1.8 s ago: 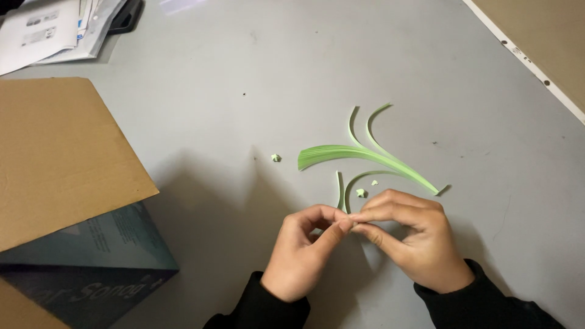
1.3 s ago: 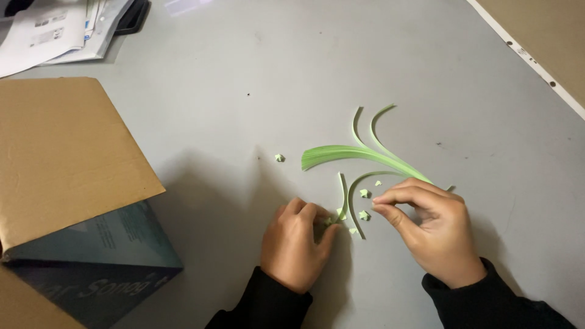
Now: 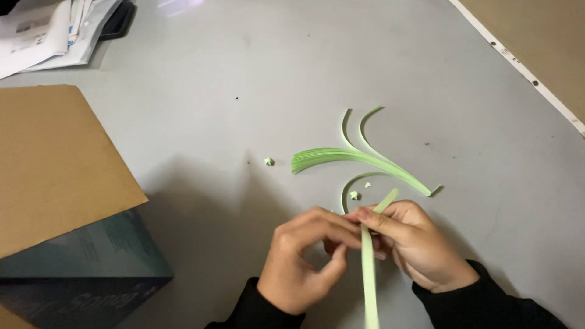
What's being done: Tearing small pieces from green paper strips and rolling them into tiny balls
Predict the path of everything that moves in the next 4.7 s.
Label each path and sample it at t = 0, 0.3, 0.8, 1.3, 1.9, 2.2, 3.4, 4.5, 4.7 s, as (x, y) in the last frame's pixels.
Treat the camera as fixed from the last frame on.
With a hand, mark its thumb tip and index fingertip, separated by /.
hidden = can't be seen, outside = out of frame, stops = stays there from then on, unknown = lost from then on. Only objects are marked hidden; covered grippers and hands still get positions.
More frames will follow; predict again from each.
light green paper strip: (367, 251) (351, 249) (328, 208) (317, 208) (323, 209) (330, 209) (363, 212) (380, 209) (385, 211)
left hand: (341, 244)/(361, 245) (350, 238)/(358, 229) (317, 208)/(326, 205) (325, 209)/(332, 201) (319, 209)/(337, 215) (325, 215)/(327, 241) (334, 210)/(333, 214) (342, 218)/(344, 222) (342, 219)/(346, 219)
right hand: (360, 211)/(344, 221) (348, 214)/(364, 244) (360, 218)/(340, 199) (372, 205)/(363, 202) (378, 214)/(374, 219) (355, 228)/(351, 232) (347, 224)/(344, 225) (348, 224)/(350, 220) (349, 222)/(350, 220)

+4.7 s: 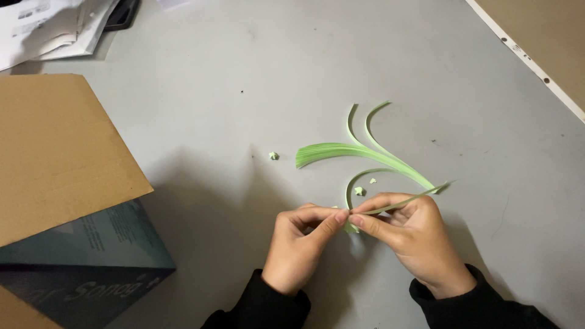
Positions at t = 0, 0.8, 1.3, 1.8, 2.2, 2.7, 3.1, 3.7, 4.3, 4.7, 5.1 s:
light green paper strip: (388, 207) (388, 208) (385, 208) (383, 205) (384, 199) (372, 196) (369, 183) (366, 185) (336, 191) (329, 190) (331, 190)
left hand: (344, 215)/(349, 215) (344, 217)/(340, 227) (344, 219)/(343, 237) (345, 221)/(343, 227) (349, 232)/(346, 242) (353, 234)/(348, 241) (361, 233)/(357, 242) (359, 231)/(355, 239) (348, 220)/(344, 203) (339, 224)/(343, 201) (336, 222)/(342, 205)
right hand: (352, 218)/(353, 217) (350, 221)/(349, 220) (351, 221)/(352, 220) (351, 222)/(353, 219) (356, 221)/(358, 220) (354, 222)/(356, 222) (361, 214)/(363, 205) (356, 218)/(357, 205) (356, 218)/(350, 209) (350, 221)/(342, 212) (353, 220)/(343, 211)

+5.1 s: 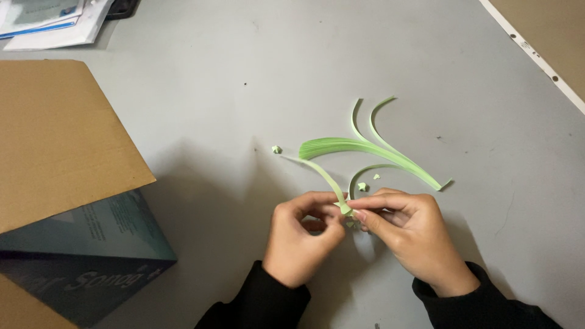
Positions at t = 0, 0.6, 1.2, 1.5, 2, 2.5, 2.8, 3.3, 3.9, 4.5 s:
left hand: (339, 217)/(345, 201) (338, 206)/(345, 217) (340, 208)/(345, 222) (339, 206)/(345, 218) (341, 220)/(342, 193) (339, 220)/(342, 191) (340, 219)/(340, 193) (332, 202)/(341, 210) (335, 202)/(341, 214) (343, 206)/(348, 213)
right hand: (356, 215)/(347, 207) (348, 228)/(342, 221) (350, 231)/(344, 228) (349, 229)/(342, 225) (352, 219)/(349, 213) (351, 220)/(346, 209) (350, 218)/(346, 213) (351, 220)/(345, 214) (350, 222)/(342, 215) (351, 221)/(345, 218)

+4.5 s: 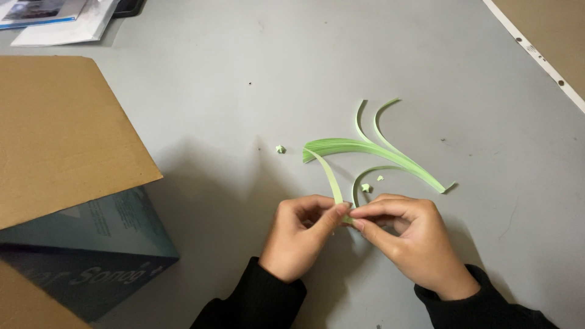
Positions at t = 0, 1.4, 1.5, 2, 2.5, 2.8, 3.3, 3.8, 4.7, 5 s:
light green paper strip: (335, 186) (345, 190) (346, 189) (349, 197) (384, 257) (359, 212) (355, 210) (355, 210) (360, 229) (360, 227)
left hand: (347, 207)/(352, 214) (350, 212)/(357, 212) (349, 213)/(358, 213) (362, 232)/(362, 223) (348, 209)/(358, 204) (348, 207)/(356, 203) (355, 212)/(359, 208) (355, 215)/(359, 208) (352, 222)/(359, 228) (354, 227)/(358, 222)
right hand: (354, 223)/(348, 219) (362, 213)/(359, 205) (363, 214)/(360, 205) (368, 223)/(364, 209) (357, 224)/(383, 235) (361, 216)/(360, 202) (362, 213)/(360, 207) (365, 211)/(363, 208) (367, 226)/(365, 220) (366, 227)/(373, 218)

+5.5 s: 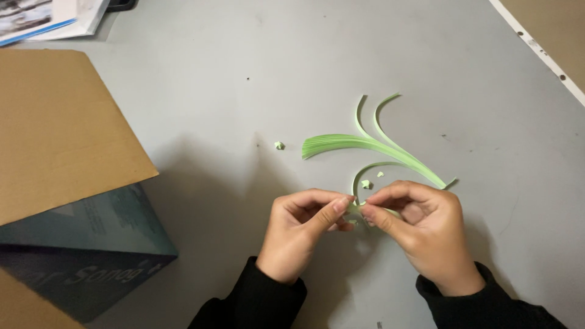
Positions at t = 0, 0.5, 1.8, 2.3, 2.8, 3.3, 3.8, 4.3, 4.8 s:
left hand: (345, 205)/(350, 204) (346, 208)/(352, 203) (356, 212)/(359, 198) (349, 206)/(352, 198) (347, 212)/(353, 214) (351, 221)/(356, 213) (342, 206)/(352, 211) (353, 214)/(361, 206) (347, 202)/(352, 203)
right hand: (365, 211)/(368, 205) (365, 212)/(368, 209) (364, 209)/(366, 208) (364, 213)/(361, 208) (359, 222)/(359, 222) (359, 220)/(368, 219) (361, 216)/(362, 209) (363, 209)/(371, 206) (364, 209)/(362, 204)

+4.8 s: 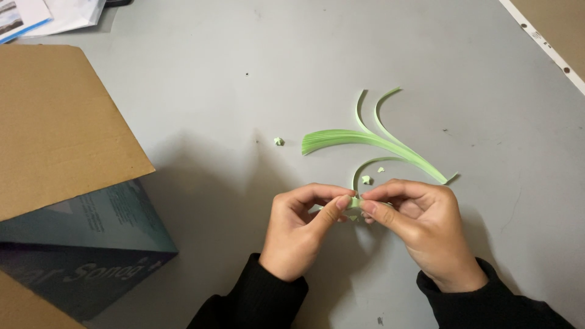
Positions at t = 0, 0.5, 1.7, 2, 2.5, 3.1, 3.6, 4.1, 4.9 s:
light green paper strip: (356, 204) (360, 218) (357, 205) (356, 203) (359, 211) (354, 205) (354, 208) (359, 203) (357, 211)
left hand: (347, 198)/(352, 199) (353, 215)/(360, 212) (349, 206)/(359, 203) (347, 199)/(352, 199) (352, 209)/(360, 203) (343, 199)/(352, 201) (346, 201)/(357, 203) (350, 206)/(361, 205) (352, 209)/(358, 206)
right hand: (365, 206)/(363, 201) (362, 219)/(375, 217) (364, 204)/(369, 204) (364, 205)/(365, 199) (360, 214)/(363, 201) (363, 207)/(362, 201) (364, 207)/(364, 204) (363, 204)/(370, 204) (365, 207)/(363, 204)

